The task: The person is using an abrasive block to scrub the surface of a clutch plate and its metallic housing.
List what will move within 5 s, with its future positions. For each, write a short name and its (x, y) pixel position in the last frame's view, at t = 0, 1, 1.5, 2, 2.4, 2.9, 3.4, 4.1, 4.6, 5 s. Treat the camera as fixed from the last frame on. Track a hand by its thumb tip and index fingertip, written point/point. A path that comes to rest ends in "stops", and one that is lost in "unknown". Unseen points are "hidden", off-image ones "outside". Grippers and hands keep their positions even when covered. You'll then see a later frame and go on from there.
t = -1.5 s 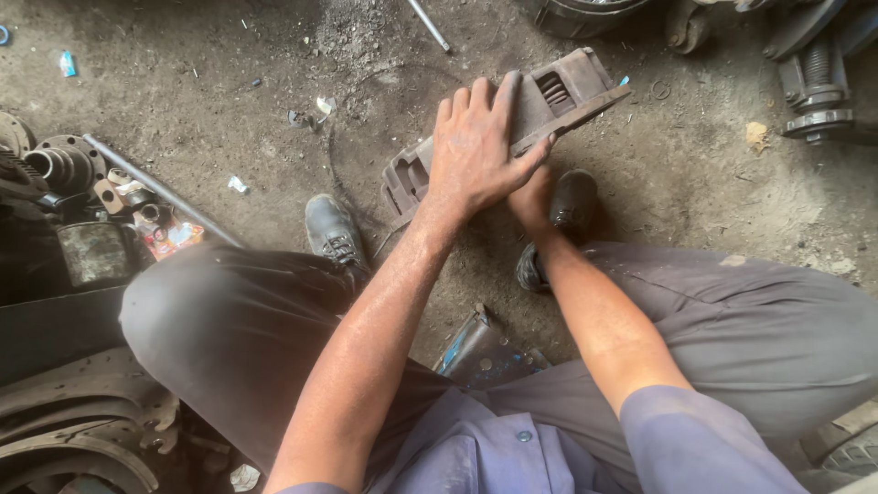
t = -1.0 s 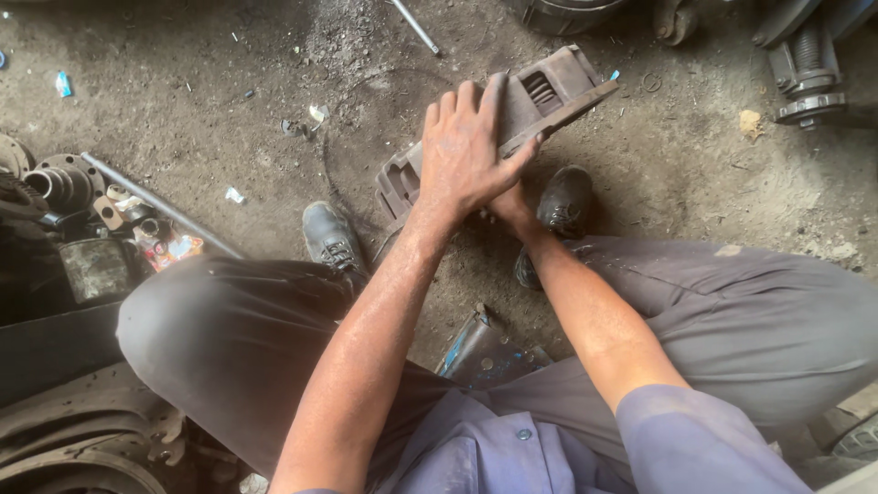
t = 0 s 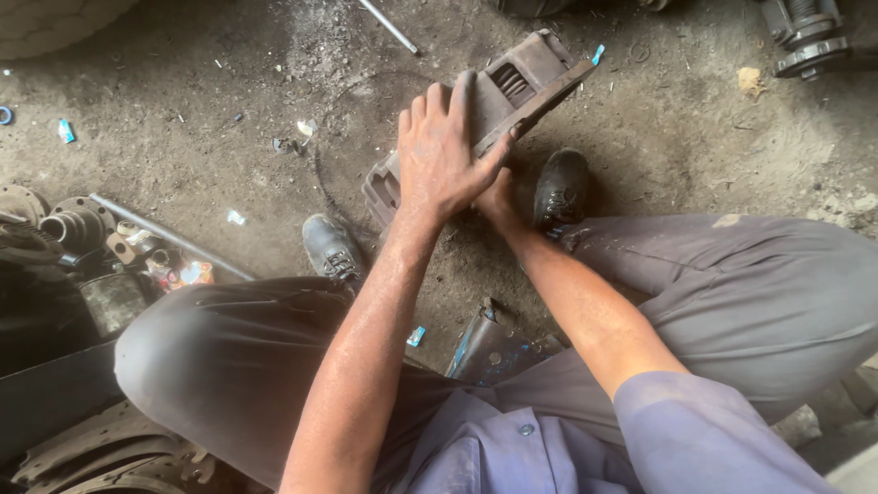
round metal clutch plate housing: (479, 128) (477, 131) (476, 136) (472, 136) (476, 137) (476, 140) (474, 140) (485, 139) (496, 141) (499, 140)
right hand: (464, 162)/(465, 149) (477, 155)/(471, 144) (467, 168)/(473, 158) (477, 197)/(472, 195) (473, 206)/(463, 199) (477, 202)/(472, 199) (476, 194)/(472, 202) (448, 196)/(448, 189) (443, 198)/(441, 202) (433, 195)/(432, 206)

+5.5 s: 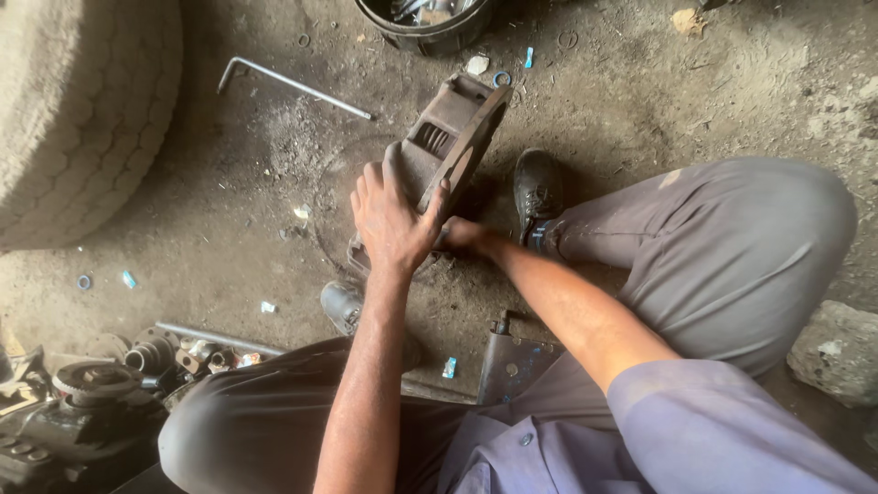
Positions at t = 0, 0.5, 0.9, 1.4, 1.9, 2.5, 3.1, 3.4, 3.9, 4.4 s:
flat grey abrasive piece: (441, 242) (439, 245) (460, 197) (465, 183) (478, 164) (466, 176) (442, 228) (432, 241) (431, 236) (439, 225)
left hand: (445, 183)/(390, 143) (444, 183)/(389, 146) (443, 184)/(387, 145) (442, 184)/(387, 145) (441, 179)/(388, 145) (427, 171)/(388, 142) stops
right hand: (429, 235)/(433, 245) (428, 245)/(433, 255) (455, 206)/(456, 213) (464, 188)/(466, 201) (477, 161)/(482, 175) (468, 166)/(468, 173) (442, 226)/(424, 226) (452, 244)/(445, 245) (429, 232)/(428, 240) (439, 228)/(435, 232)

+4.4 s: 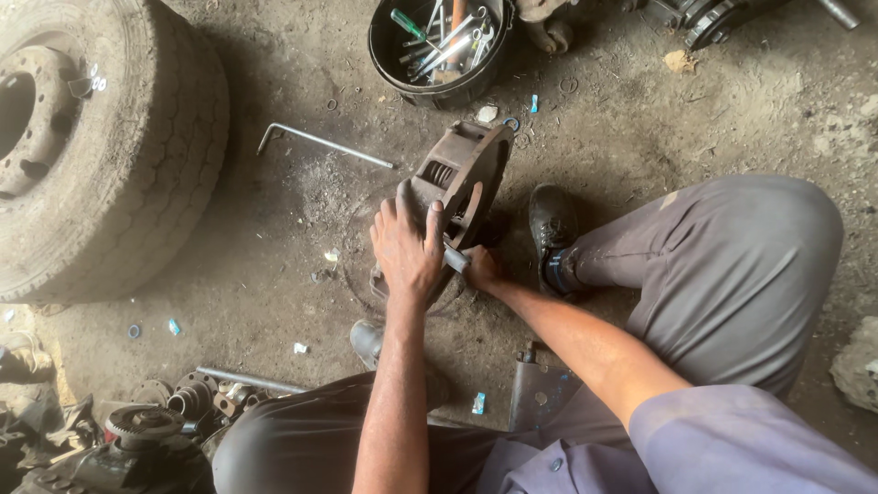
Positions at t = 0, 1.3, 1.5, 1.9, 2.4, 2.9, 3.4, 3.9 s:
flat grey abrasive piece: (456, 258) (444, 272) (472, 236) (451, 271) (534, 174) (506, 213) (560, 27) (476, 65)
left hand: (436, 206)/(399, 184) (430, 213)/(394, 185) (432, 212)/(396, 185) (430, 206)/(394, 184) (438, 199)/(400, 175) (463, 208)/(406, 176) (480, 199)/(423, 159) (476, 184)/(429, 136)
right hand: (455, 261)/(452, 265) (457, 275)/(457, 278) (476, 243)/(481, 244) (461, 265)/(470, 266) (510, 182)/(519, 186) (493, 215)/(499, 218) (539, 63)/(548, 59) (477, 83)/(492, 87)

